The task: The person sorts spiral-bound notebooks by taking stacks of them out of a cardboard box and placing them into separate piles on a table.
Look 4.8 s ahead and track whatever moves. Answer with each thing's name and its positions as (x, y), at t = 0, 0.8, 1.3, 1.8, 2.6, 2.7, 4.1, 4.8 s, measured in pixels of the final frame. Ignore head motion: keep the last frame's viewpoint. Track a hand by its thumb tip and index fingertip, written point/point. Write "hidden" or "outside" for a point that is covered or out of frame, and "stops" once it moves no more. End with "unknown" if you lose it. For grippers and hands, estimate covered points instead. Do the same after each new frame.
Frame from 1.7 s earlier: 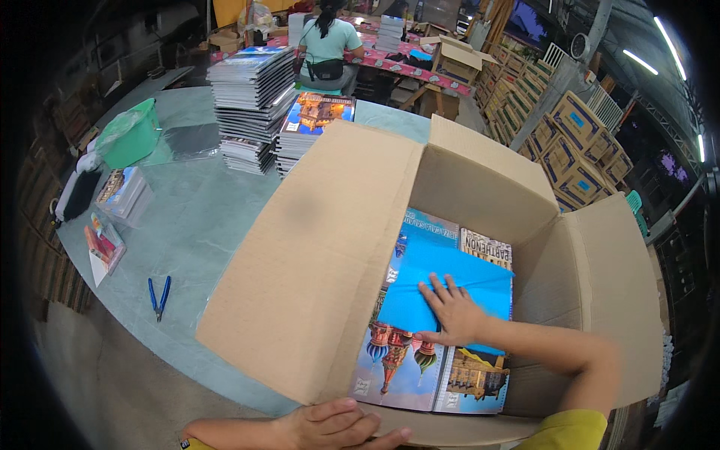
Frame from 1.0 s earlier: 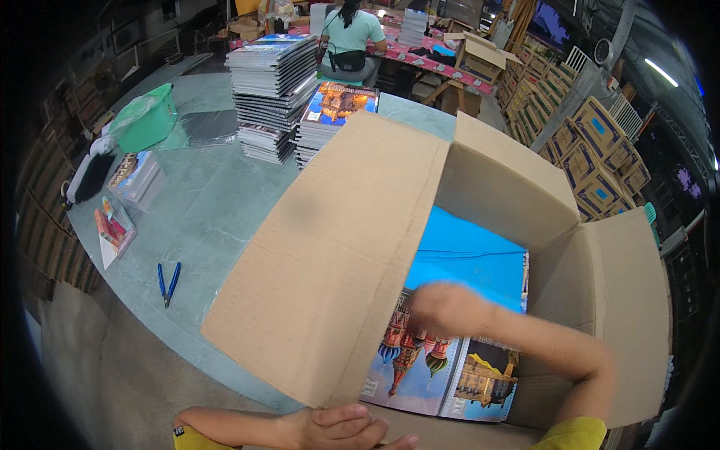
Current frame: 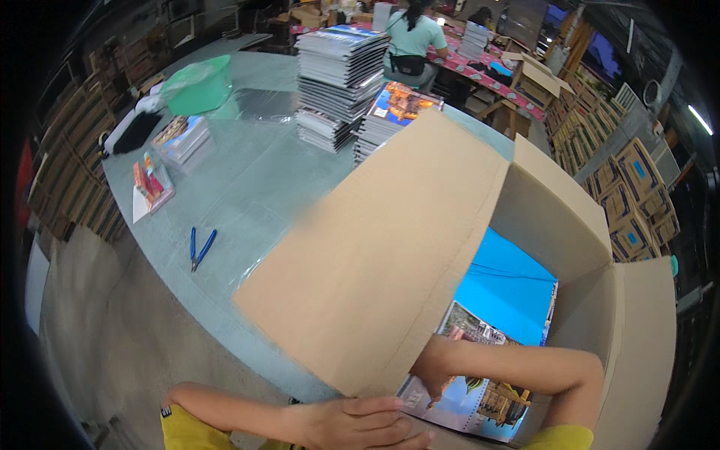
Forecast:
stack of cathedral-cover notebooks: (452, 371) (455, 358) (473, 362) (486, 376) (593, 366) (593, 355) (627, 405) (189, 128)
left hand: (398, 433)/(428, 439) (397, 436)/(429, 438) outside/(435, 418) (471, 406)/(432, 378) (555, 405)/(531, 364) (554, 415)/(538, 369) unknown
right hand: (431, 391)/(409, 372) (459, 397)/(428, 371) (459, 390)/(440, 370) (500, 379)/(486, 337) (637, 366)/(570, 348) (629, 373)/(570, 351) (614, 430)/(617, 391) (216, 100)/(235, 112)

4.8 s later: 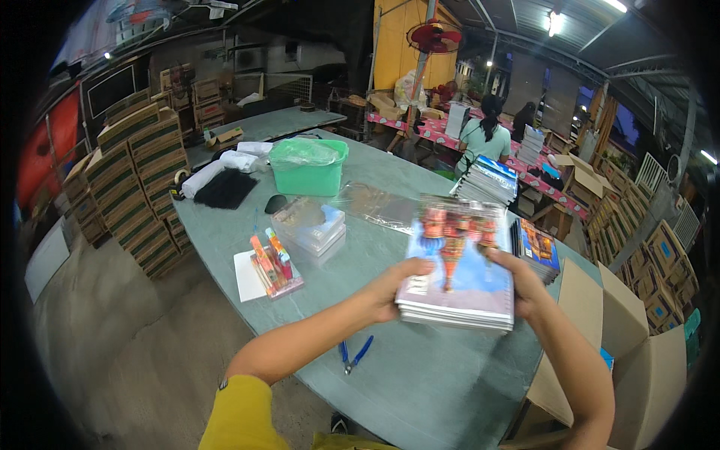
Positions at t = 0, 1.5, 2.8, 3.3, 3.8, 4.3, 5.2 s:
stack of cathedral-cover notebooks: (458, 264) (343, 299) (311, 206) stops
stack of cathedral-cover notebooks: (538, 426) (538, 426) (538, 426) (538, 426) (538, 426) (517, 420) (523, 425)
open cardboard box: (608, 366) (608, 366) (608, 366) (608, 366) (561, 394) (584, 389) (589, 387)
left hand: (437, 264)/(447, 271) (313, 277)/(328, 283) (312, 209)/(313, 209) (319, 204)/(320, 199) (600, 414)/(604, 396) (516, 425)/(506, 423) (540, 411)/(527, 426)
right hand: (497, 252)/(481, 255) (388, 267)/(376, 289) (491, 369)/(475, 360) outside/(597, 439) unknown

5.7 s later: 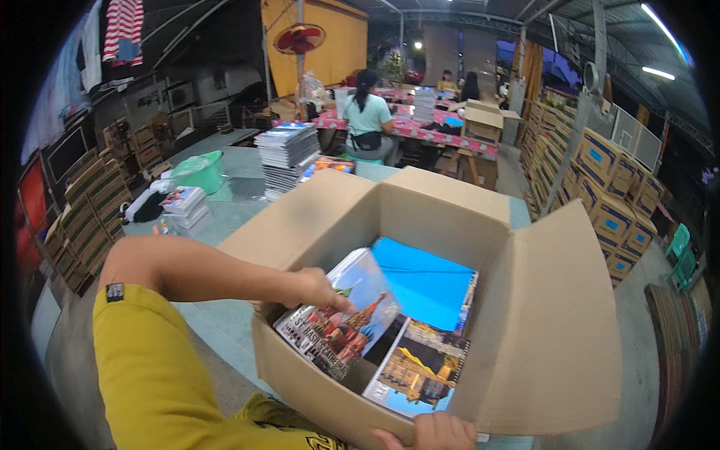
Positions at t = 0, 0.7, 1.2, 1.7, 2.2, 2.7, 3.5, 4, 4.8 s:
stack of cathedral-cover notebooks: (341, 314) (193, 227) (185, 263) (168, 192) stops
open cardboard box: (416, 309) (381, 296) stops
left hand: (353, 313)/(323, 306) (187, 223)/(201, 224) (173, 251)/(184, 251) (170, 173)/(173, 161) (164, 195)/(166, 190) (171, 250)/(170, 234) (166, 237)/(160, 221) (214, 216)/(216, 201) (386, 320)/(394, 316)
right hand: (384, 433)/(418, 432) (193, 324)/(207, 308) (231, 252)/(228, 263) (177, 200)/(185, 201) (202, 192)/(204, 212) (203, 229)/(206, 227) (202, 231)/(208, 232) (178, 286)/(194, 269) (383, 377)/(404, 384)

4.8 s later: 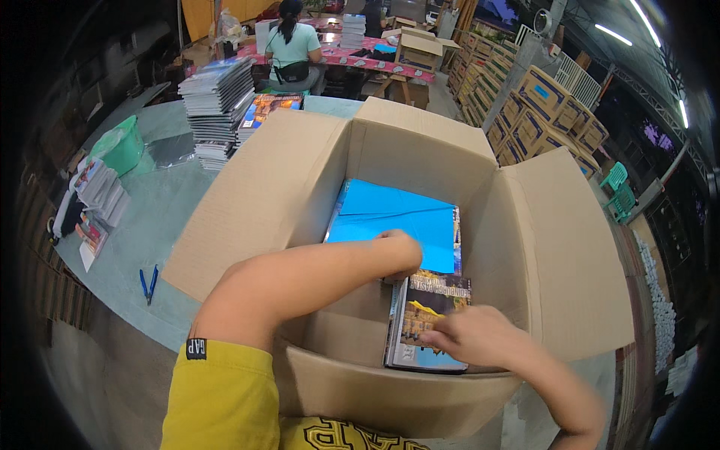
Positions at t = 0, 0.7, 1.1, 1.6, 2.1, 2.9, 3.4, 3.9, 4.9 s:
stack of palace-cover notebooks: (431, 323) (428, 308) (452, 296) (454, 296) (445, 315) (54, 185) (69, 151) (84, 162) (124, 168)
stack of palace-cover notebooks: hidden hidden (407, 307) (407, 307) (407, 307) (407, 307) hidden hidden (424, 325)
open cardboard box: (394, 270) (394, 270) (394, 270) (394, 270) (425, 260) (378, 212) (378, 212) (378, 212) (411, 261)
left hand: (385, 274)/(389, 267) (384, 332)/(385, 327) (402, 350)/(403, 339) (469, 303)/(462, 326) (454, 318)/(437, 323) (100, 168)/(129, 160) (71, 152)/(77, 152) (80, 166)/(80, 173) (415, 334)/(389, 330)
right hand: (428, 346)/(444, 345) (422, 361)/(432, 345) (445, 360)/(442, 333) (450, 366)/(459, 345) (466, 408)/(481, 373) (454, 364)/(480, 352) unknown

